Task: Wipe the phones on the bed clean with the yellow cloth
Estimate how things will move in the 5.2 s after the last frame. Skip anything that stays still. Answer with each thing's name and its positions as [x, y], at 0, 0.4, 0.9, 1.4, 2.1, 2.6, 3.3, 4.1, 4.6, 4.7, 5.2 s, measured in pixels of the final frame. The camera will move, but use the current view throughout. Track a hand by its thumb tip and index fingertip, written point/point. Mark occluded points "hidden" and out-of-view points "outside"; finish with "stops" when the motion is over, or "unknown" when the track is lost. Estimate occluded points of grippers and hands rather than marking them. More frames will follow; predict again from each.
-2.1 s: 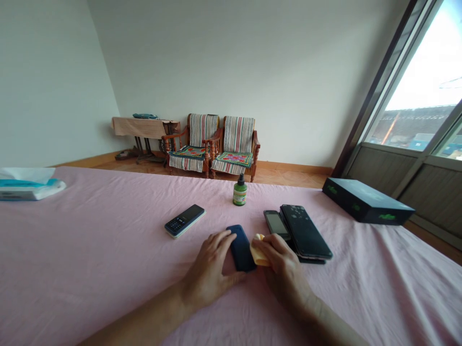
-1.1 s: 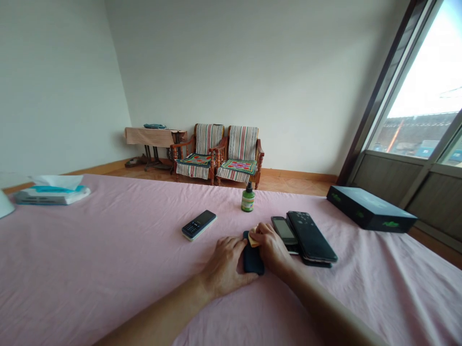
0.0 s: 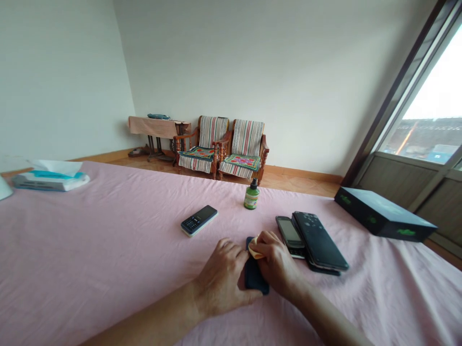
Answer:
yellow cloth: [255, 250] [255, 248] [261, 244] [255, 243] [253, 245] [257, 268] [264, 273] [269, 258] [265, 249] [267, 258] [262, 265]
left hand: [259, 296]/[256, 266] [259, 296]/[257, 264] [261, 296]/[257, 265] [262, 298]/[259, 265] [261, 299]/[258, 263] [260, 294]/[253, 258] [261, 302]/[258, 252] stops
right hand: [258, 250]/[252, 258] [256, 248]/[251, 257] [262, 246]/[257, 254] [257, 244]/[252, 252] [254, 248]/[250, 256] [259, 282]/[249, 291] [273, 278]/[259, 283] [274, 264]/[264, 272] [269, 254]/[260, 259] [273, 264]/[263, 271] [272, 273]/[261, 283]

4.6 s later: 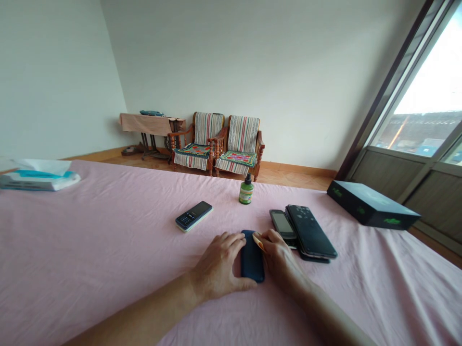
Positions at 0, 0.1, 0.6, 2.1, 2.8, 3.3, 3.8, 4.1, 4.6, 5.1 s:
yellow cloth: [258, 242] [261, 250] [255, 257] [251, 262] [268, 270] [267, 275] [270, 273] [268, 282] [279, 271] [267, 257]
right hand: [262, 246]/[253, 252] [266, 256]/[256, 263] [264, 264]/[254, 274] [252, 259]/[240, 267] [267, 273]/[258, 284] [269, 281]/[256, 292] [279, 281]/[260, 292] [274, 286]/[258, 300] [280, 274]/[267, 281] [269, 259]/[254, 259]

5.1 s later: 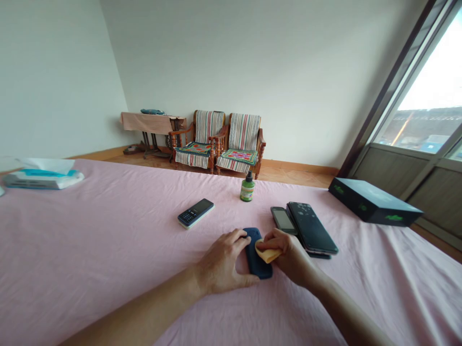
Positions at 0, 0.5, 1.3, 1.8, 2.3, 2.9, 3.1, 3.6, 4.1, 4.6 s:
yellow cloth: [268, 253] [256, 236] [261, 258] [261, 261] [261, 251] [260, 264] [255, 245] [251, 239] [248, 238] [244, 240]
left hand: [258, 286]/[255, 241] [257, 287]/[259, 242] [249, 286]/[251, 242] [250, 285]/[251, 242] [253, 284]/[259, 249] [248, 277]/[256, 275] [249, 284]/[257, 274] [246, 278]/[255, 268] [245, 279]/[255, 268] [245, 281]/[249, 280]
right hand: [269, 254]/[255, 255] [259, 234]/[247, 237] [261, 259]/[249, 256] [257, 260]/[250, 261] [265, 252]/[252, 248] [259, 260]/[250, 265] [259, 243]/[248, 246] [258, 242]/[243, 241] [253, 237]/[239, 237] [249, 238]/[237, 241]

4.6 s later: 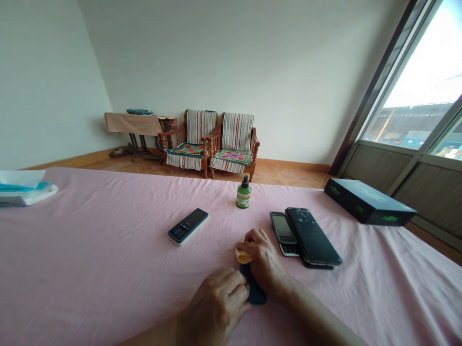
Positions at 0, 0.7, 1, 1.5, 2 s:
yellow cloth: [243, 255] [251, 247] [248, 248] [261, 287] [267, 277]
left hand: [246, 305]/[251, 304] [253, 306]/[258, 299] [249, 310]/[258, 303] [247, 303]/[253, 297] [249, 302]/[257, 277]
right hand: [248, 252]/[235, 257] [255, 244]/[245, 250] [251, 245]/[241, 249] [261, 283]/[252, 292] [257, 270]/[248, 268]

